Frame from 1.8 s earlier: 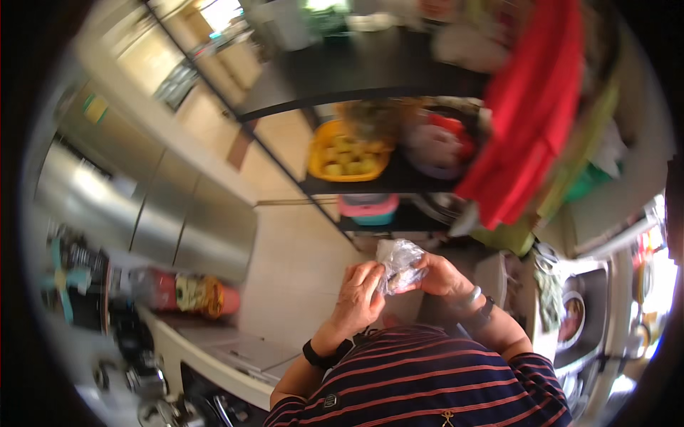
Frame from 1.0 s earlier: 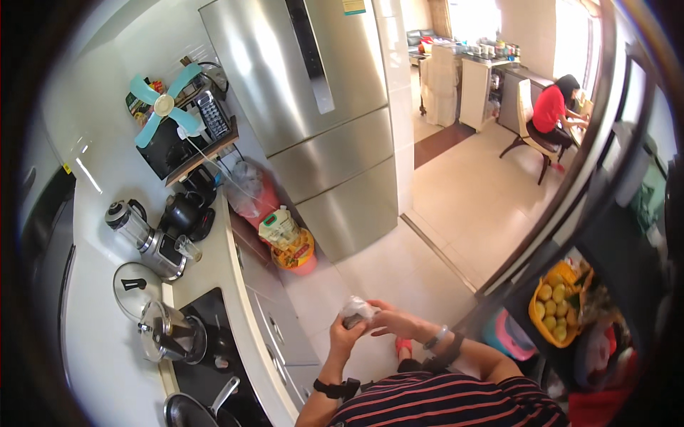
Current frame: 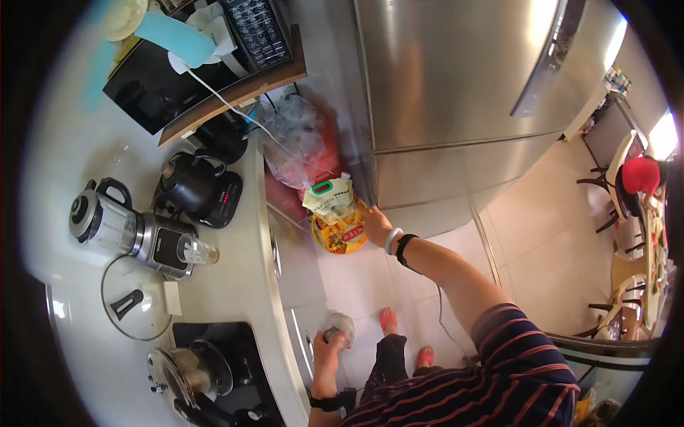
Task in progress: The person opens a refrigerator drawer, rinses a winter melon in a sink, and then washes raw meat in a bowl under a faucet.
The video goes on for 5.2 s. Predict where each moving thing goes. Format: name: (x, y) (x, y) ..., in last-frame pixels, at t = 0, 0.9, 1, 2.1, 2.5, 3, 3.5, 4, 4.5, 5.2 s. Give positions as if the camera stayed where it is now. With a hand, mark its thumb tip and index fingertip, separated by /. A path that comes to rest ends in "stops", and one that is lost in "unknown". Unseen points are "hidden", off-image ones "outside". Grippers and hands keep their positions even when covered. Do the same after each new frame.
small plastic-wrapped food bundle: (338, 328) (350, 267) (364, 254) (438, 208) (443, 207) (452, 192) (455, 191) (456, 182) hidden hidden
stainless steel freezer door: (433, 213) (470, 228) (477, 226) (547, 207) (547, 207) (547, 207) (547, 207) (547, 207) (547, 207) (555, 201)
translucent freezer drawer: hidden (422, 202) (422, 202) (422, 202) (427, 189) (416, 198) (430, 221) (431, 217) (443, 201) (426, 190)
left hand: (341, 330)/(335, 322) (353, 273)/(349, 262) (366, 262)/(364, 250) (432, 215)/(424, 206) (433, 217)/(425, 209) (444, 201)/(436, 193) (452, 202)/(444, 191) (440, 194)/(438, 189) (443, 210)/(443, 208) (450, 213)/(448, 210)
right hand: (374, 228)/(376, 227) (421, 282)/(415, 272) (450, 273)/(459, 252) (529, 226)/(535, 218) (451, 160)/(448, 159) (455, 180)/(452, 175) (464, 213)/(461, 209) (465, 199)/(462, 200) (459, 177)/(458, 174) (554, 208)/(555, 204)

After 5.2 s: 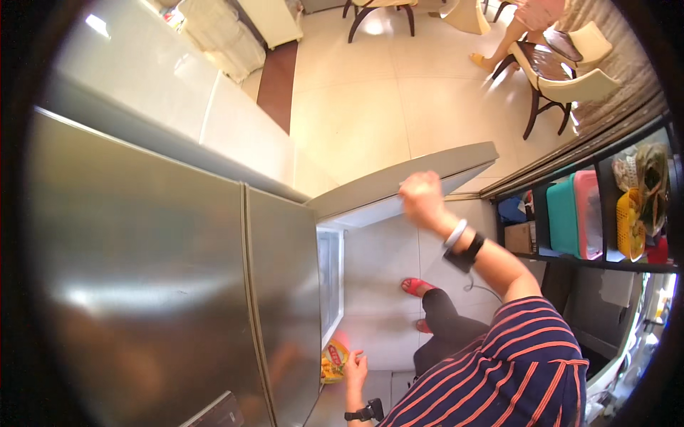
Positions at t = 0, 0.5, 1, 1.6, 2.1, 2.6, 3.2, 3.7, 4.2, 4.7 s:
stainless steel freezer door: (401, 189) (410, 229) (382, 340) (342, 349) (349, 378) (349, 378) hidden hidden hidden hidden
left hand: (365, 354)/(361, 349) (366, 381)/(360, 373) (357, 415)/(353, 406) outside/(354, 424) (378, 414)/(379, 403) (509, 363)/(508, 350) (625, 326)/(627, 321) (651, 309)/(651, 309) unknown
right hand: (411, 196)/(405, 192) (485, 207)/(481, 204) (413, 351)/(423, 333) (310, 371)/(302, 364) (426, 356)/(413, 342) (581, 352)/(586, 338) (614, 366)/(615, 361) (634, 355)/(633, 354) unknown

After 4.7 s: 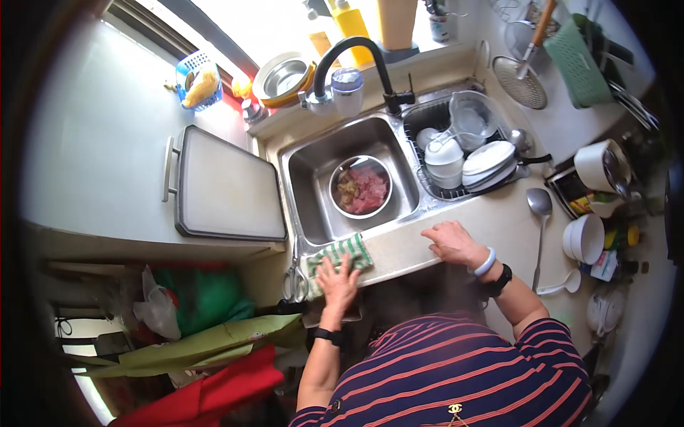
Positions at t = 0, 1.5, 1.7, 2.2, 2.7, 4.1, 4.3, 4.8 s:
green and white striped cloth: (340, 260) (266, 271) stops
winter melon piece: (550, 333) (550, 333) (550, 333) (543, 326) (539, 317) (525, 308) stops
clear plastic wrap: (551, 339) (551, 339) (551, 339) (547, 329) (547, 321) (539, 319) (543, 323) (552, 303)
left hand: (357, 270)/(347, 252) (299, 275)/(291, 259) (308, 270)/(304, 254) (343, 269)/(335, 250) (545, 299)/(557, 286) (561, 320)/(583, 292) stops
right hand: (431, 244)/(427, 233) (402, 265)/(401, 252) (425, 270)/(425, 258) (575, 316)/(584, 306) (562, 339)/(590, 325) (553, 345)/(572, 340) (567, 348)/(577, 341) (592, 311)/(592, 312)

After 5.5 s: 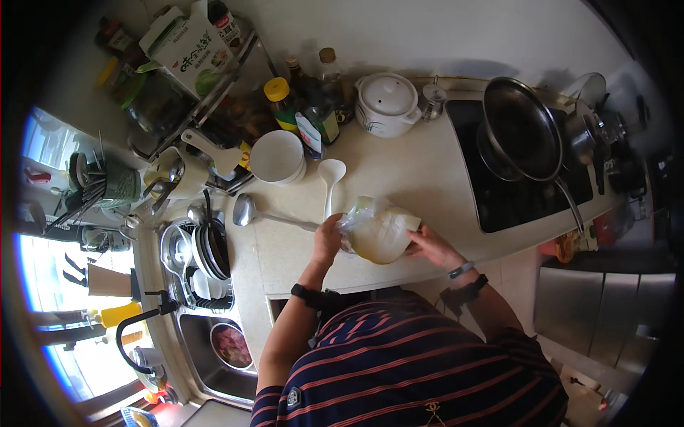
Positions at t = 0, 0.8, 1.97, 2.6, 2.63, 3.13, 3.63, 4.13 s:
winter melon piece: (381, 232) (375, 242) (318, 289) (308, 277) (307, 276) (301, 272) (300, 260) (300, 260)
clear plastic wrap: (361, 222) (349, 252) (294, 274) (277, 232) stops
left hand: (338, 226)/(342, 214) (322, 259)/(323, 238) (254, 293)/(250, 284) (184, 351)/(182, 338) (174, 357)/(171, 344) (56, 314)/(56, 305) (40, 224)/(40, 219) (42, 196)/(46, 189)
right hand: (407, 229)/(407, 224) (386, 270)/(385, 212) (292, 313)/(282, 298) (280, 307)/(273, 293) (278, 307)/(272, 292) (265, 301)/(272, 291) (281, 286)/(291, 260) (315, 289)/(325, 268)

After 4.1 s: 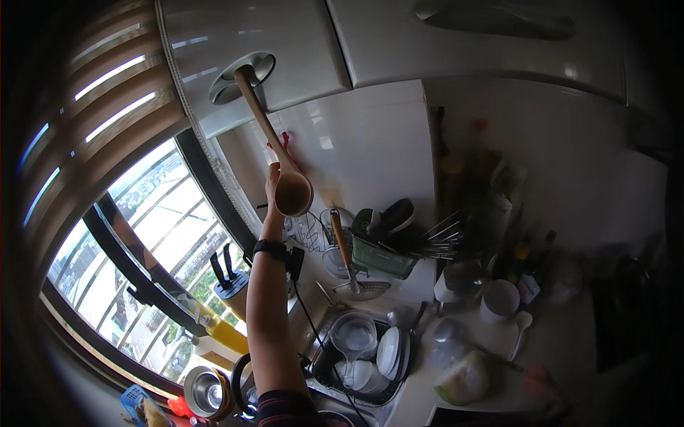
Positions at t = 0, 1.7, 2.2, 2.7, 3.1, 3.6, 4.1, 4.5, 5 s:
winter melon piece: (462, 379) (462, 379) (453, 377) (454, 386) (463, 379) (464, 380) (371, 418) outside outside
black-handled cleaver: (217, 269) (209, 256) (230, 259) (412, 420) (442, 416) outside stops
left hand: (275, 166)/(279, 165) (220, 252)/(218, 256) (205, 239)/(198, 231) outside outside (438, 426)/(444, 416) outside outside outside
right hand: (525, 376)/(527, 367) (512, 364)/(512, 355) (482, 362)/(480, 353) (471, 376)/(463, 370) (484, 375)/(476, 373) (485, 376)/(472, 388) (355, 425)/(354, 419) (302, 419)/(315, 424) (286, 360)/(292, 355)

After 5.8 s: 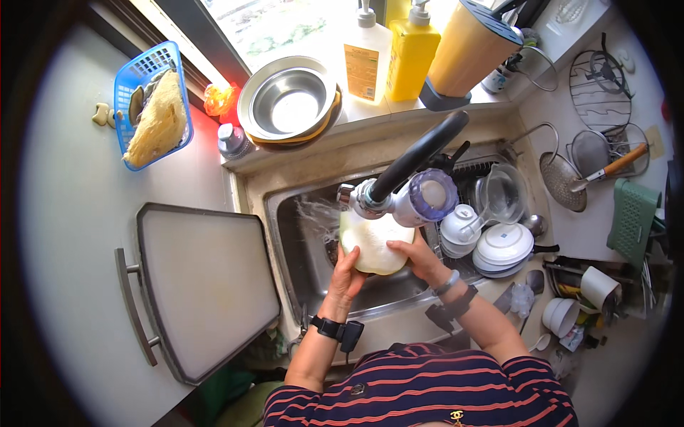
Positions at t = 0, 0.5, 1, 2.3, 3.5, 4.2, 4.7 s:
winter melon piece: (376, 241) (352, 248) (356, 258) (346, 253) (353, 231) (365, 251) (378, 258)
left hand: (355, 244)/(356, 228) (338, 266)/(330, 240) (341, 257)/(339, 252) (360, 233)/(355, 220) (318, 227)/(349, 222) (336, 242)/(342, 240) (343, 258)/(360, 248)
right hand: (388, 241)/(393, 214) (373, 262)/(375, 219) (372, 270)/(372, 229) (362, 258)/(368, 222) (370, 201)/(367, 198) (385, 218)/(380, 223) (387, 234)/(403, 235)

